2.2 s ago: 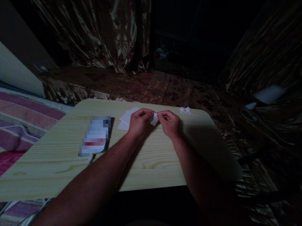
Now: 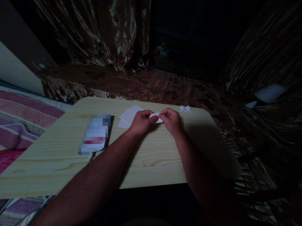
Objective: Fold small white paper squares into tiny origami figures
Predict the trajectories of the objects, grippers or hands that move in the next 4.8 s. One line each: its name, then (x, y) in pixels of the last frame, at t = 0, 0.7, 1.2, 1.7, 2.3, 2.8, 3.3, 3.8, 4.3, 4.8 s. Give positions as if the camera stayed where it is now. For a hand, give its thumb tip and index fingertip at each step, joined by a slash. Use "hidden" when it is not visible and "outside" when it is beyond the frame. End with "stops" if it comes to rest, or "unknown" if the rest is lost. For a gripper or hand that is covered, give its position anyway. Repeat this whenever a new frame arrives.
folded white origami paper: (156, 117) (156, 120) (155, 122) (154, 117) (149, 113) (152, 113) (154, 110) (158, 112) stops
left hand: (159, 117)/(157, 119) (158, 120)/(157, 122) (158, 122)/(155, 123) (156, 117)/(154, 118) (148, 114)/(147, 106) (151, 116)/(150, 106) (151, 115)/(152, 111) (155, 116)/(157, 113) (156, 115)/(156, 115) (154, 115)/(155, 115)
right hand: (160, 115)/(161, 116) (160, 116)/(161, 119) (158, 118)/(159, 119) (164, 111)/(164, 119) (156, 120)/(157, 114) (158, 115)/(159, 112) (163, 112)/(167, 109) (162, 111)/(162, 113) (161, 112)/(161, 115) (160, 113)/(161, 115)

